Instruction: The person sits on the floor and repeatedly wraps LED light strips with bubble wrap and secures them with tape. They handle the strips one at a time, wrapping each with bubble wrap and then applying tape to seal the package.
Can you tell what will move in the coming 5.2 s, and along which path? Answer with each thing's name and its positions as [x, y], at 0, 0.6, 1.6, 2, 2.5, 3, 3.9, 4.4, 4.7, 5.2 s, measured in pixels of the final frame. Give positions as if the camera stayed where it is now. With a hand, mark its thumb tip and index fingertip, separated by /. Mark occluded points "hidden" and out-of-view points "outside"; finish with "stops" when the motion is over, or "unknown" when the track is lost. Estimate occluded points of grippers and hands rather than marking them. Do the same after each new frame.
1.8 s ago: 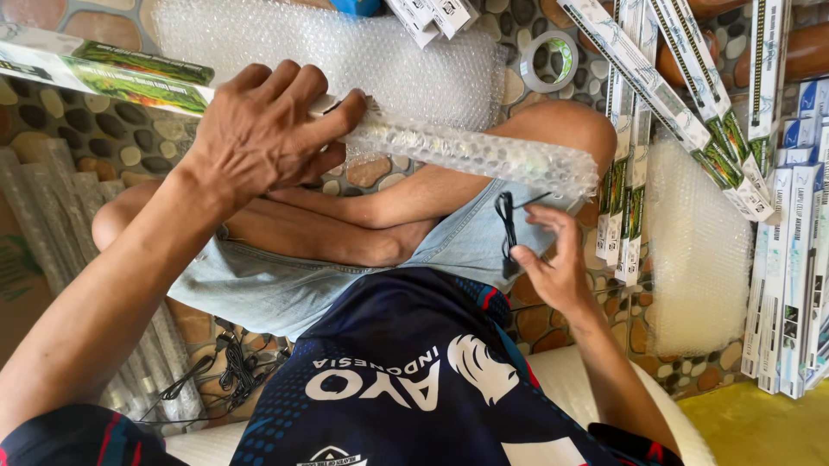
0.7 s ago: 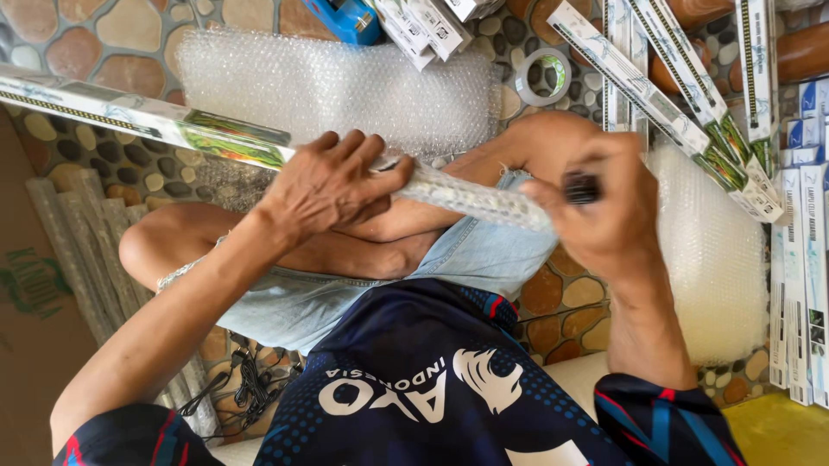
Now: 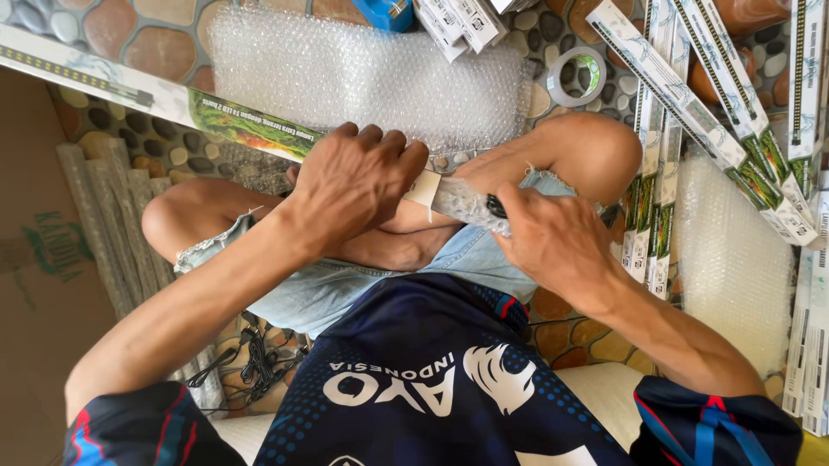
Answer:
long white and green lamp box: [201, 111] [225, 143] [221, 150] [229, 161] [256, 161] [268, 157] [276, 196] [274, 184] [273, 188] [268, 191]
bubble-wrapped LED light with cord: [466, 203] [468, 218] [479, 240] [477, 246] [474, 253] [465, 266] [459, 247] [456, 237] [446, 251] hidden
left hand: [405, 172]/[399, 165] [441, 198]/[427, 180] [427, 205]/[426, 200] [442, 215]/[442, 216] [446, 211]/[447, 215] [439, 221]/[428, 220] [434, 248]/[431, 249] [425, 236]/[421, 213] [418, 243]/[422, 224] [434, 262]/[424, 231]
right hand: [500, 226]/[506, 208] [472, 231]/[454, 119] [486, 247]/[483, 220] [468, 248]/[491, 237] [485, 243]/[495, 245] [476, 302]/[460, 253] [446, 237]/[449, 254] [451, 244]/[451, 214] [449, 250]/[442, 252] [442, 247]/[438, 254]

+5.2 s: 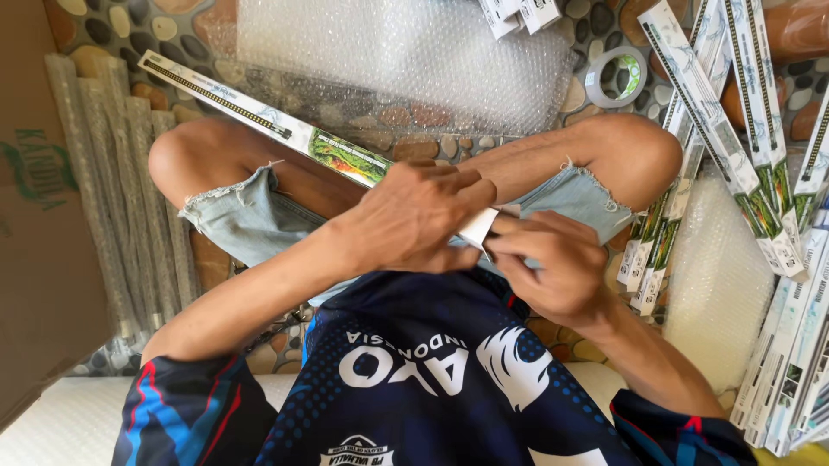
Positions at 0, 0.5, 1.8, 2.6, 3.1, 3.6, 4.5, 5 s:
long white and green lamp box: [317, 145] [332, 132] outside hidden hidden hidden hidden hidden
long white and green lamp box: [721, 142] [721, 142] [721, 142] [541, 120] [384, 101] [380, 91] [321, 55] outside
bubble-wrapped LED light with cord: hidden hidden hidden [169, 201] [77, 309] [539, 119] [637, 110] [597, 121]
left hand: [480, 246]/[476, 213] [503, 214]/[497, 190] [406, 58]/outside [189, 257]/[171, 266] outside/[11, 266] [508, 202]/[527, 156] [458, 57]/[507, 77] unknown
right hand: [494, 233]/[493, 239] [512, 214]/[515, 192] outside unknown

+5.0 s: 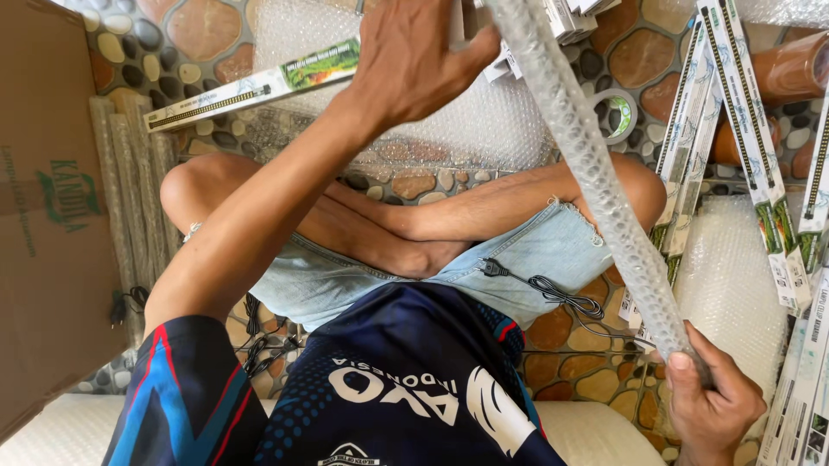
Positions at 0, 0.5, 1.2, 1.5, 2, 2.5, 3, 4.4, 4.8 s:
long white and green lamp box: [321, 54] outside [287, 70] [257, 40] [255, 25] [298, 77] [265, 117] [318, 104] [302, 149]
bubble-wrapped LED light with cord: [589, 162] [563, 209] [548, 217] [521, 126] [529, 113] [513, 229] [488, 232] [510, 245] [506, 242]
right hand: [677, 353]/[696, 325] [683, 383]/[675, 355] [543, 298]/[548, 265] [571, 277]/[596, 238] [578, 314]/[573, 328] [542, 248]/[551, 216] [479, 240]/[516, 225] [483, 265]/[515, 226] [477, 254]/[510, 233]

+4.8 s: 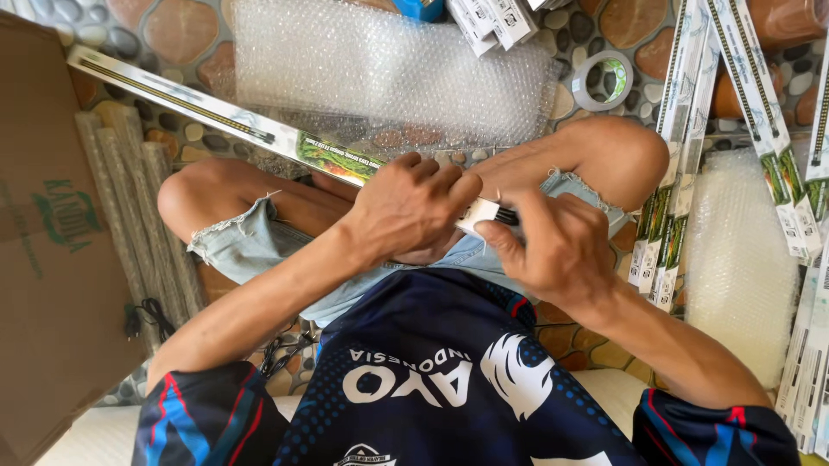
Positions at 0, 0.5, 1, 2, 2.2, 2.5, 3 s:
long white and green lamp box: [291, 142] [302, 159] [307, 183] [308, 180] [314, 179] [302, 164] [296, 147]
bubble-wrapped LED light with cord: [508, 217] [471, 246] hidden hidden hidden hidden hidden
left hand: [457, 203]/[453, 196] [435, 237]/[432, 214] [430, 259]/[430, 248] [435, 245]/[446, 227] [438, 246]/[449, 230] [475, 250]/[467, 178] [483, 182]/[486, 151]
right hand: [480, 233]/[512, 209] [476, 259]/[474, 228] [456, 227]/[435, 221] [479, 258]/[473, 258] [486, 244]/[488, 273] [492, 204]/[510, 190] [504, 179]/[502, 162]

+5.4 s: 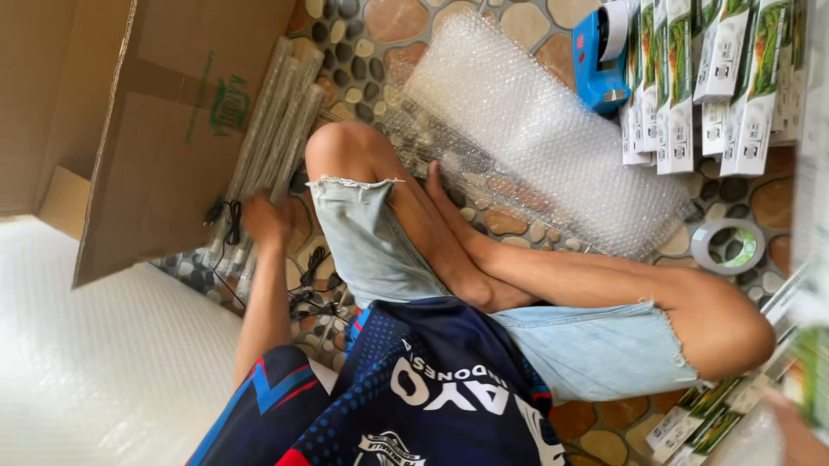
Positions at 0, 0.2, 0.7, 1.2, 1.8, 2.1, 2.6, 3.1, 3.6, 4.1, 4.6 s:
long white and green lamp box: [806, 382] [540, 187] [509, 160] [537, 185] [444, 167] [455, 146] [450, 94] [443, 32] [454, 150] [475, 109] [457, 66]
bubble-wrapped LED light with cord: [282, 175] [289, 190] [274, 152] [529, 187] [696, 289] [661, 284] [680, 255] [617, 252] [607, 338] [649, 266] [619, 269]
left hand: [287, 198]/[268, 191] [288, 222]/[269, 221] [258, 155]/[294, 139] [537, 172]/[554, 196] [484, 312]/[495, 289] [528, 239]/[552, 237] unknown
right hand: [732, 353]/[785, 323] [559, 282]/[582, 253] [532, 214]/[523, 219] [515, 317]/[519, 271] [645, 440]/[653, 430] outside/[700, 445] outside/[689, 423] outside/[662, 423] [616, 377]/[621, 324] [592, 376]/[615, 369] outside/[807, 447]

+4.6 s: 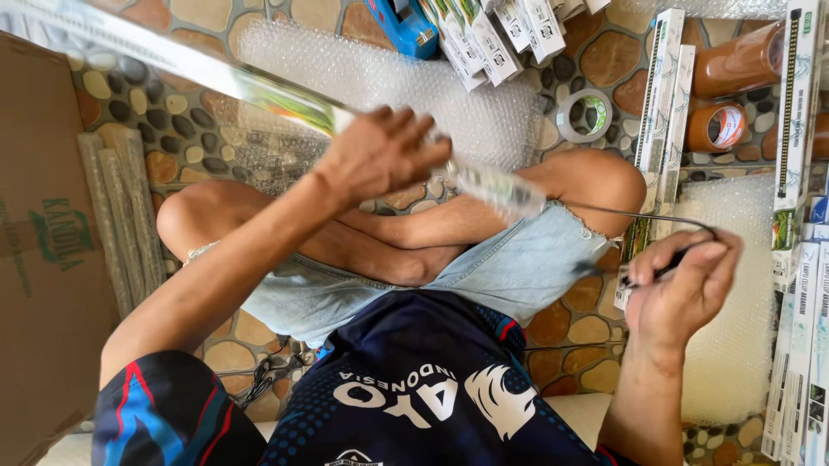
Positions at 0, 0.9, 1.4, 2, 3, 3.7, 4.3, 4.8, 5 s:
long white and green lamp box: [233, 80] [147, 21] [271, 99] [274, 106] [286, 121] [294, 156] [314, 190] [306, 197] [310, 201]
bubble-wrapped LED light with cord: [492, 185] [490, 62] [513, 223] [483, 225] [497, 249] [494, 262] [486, 257] hidden hidden
left hand: [435, 165]/[442, 144] [410, 71]/[402, 29] [460, 207]/[460, 182] [424, 189]/[426, 167] [442, 195]/[437, 195] [440, 232]/[431, 229] [430, 236]/[435, 219] [434, 265]/[443, 240] [435, 271]/[443, 253]
right hand: [713, 243]/[691, 245] [615, 238]/[603, 228] [651, 198]/[664, 195] [488, 240]/[507, 216] [494, 249]/[513, 237] [474, 268]/[490, 255] [503, 260]/[505, 249] [471, 266]/[482, 267] [476, 273]/[478, 288]

